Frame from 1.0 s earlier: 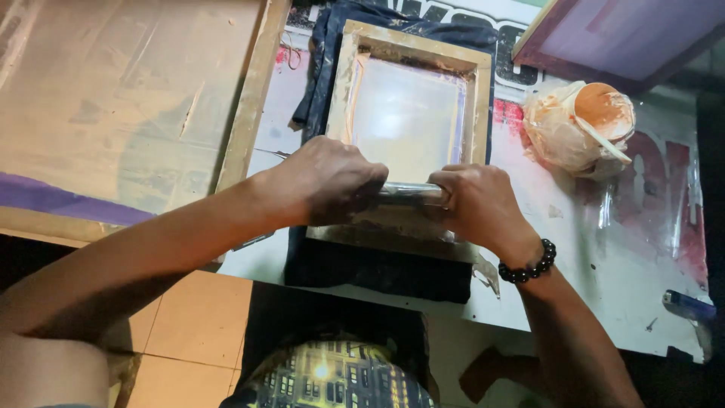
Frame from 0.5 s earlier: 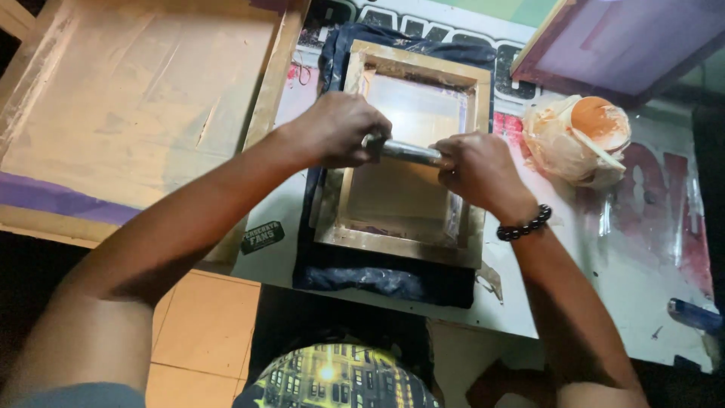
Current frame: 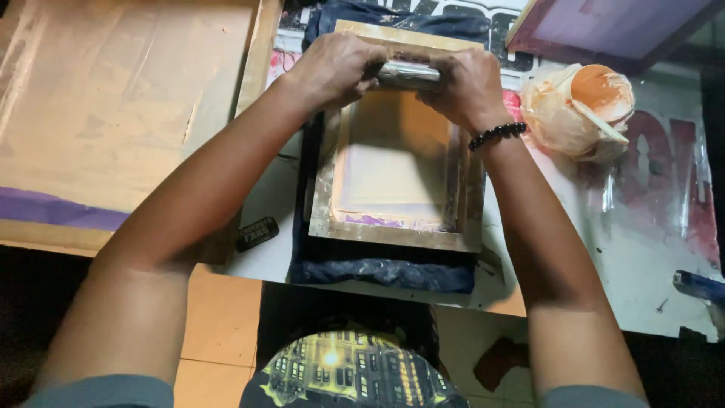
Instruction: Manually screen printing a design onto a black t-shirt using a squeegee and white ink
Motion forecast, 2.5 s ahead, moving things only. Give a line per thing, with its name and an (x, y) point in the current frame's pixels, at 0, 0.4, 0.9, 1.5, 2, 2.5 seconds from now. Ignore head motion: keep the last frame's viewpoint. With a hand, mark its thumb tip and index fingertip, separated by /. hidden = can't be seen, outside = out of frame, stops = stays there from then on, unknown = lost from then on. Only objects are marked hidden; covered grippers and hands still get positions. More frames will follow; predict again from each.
metal-handled squeegee: (408, 74) (409, 181) (403, 60) (392, 183) (406, 110) (407, 65)
left hand: (370, 85)/(378, 72) (356, 177)/(369, 168) (369, 62)/(371, 49) (345, 197)/(353, 179) (373, 110)/(373, 110) (366, 67)/(371, 54)
right hand: (417, 90)/(424, 77) (435, 193)/(435, 179) (411, 84)/(431, 72) (418, 197)/(419, 184) (440, 118)/(428, 111) (426, 84)/(437, 74)

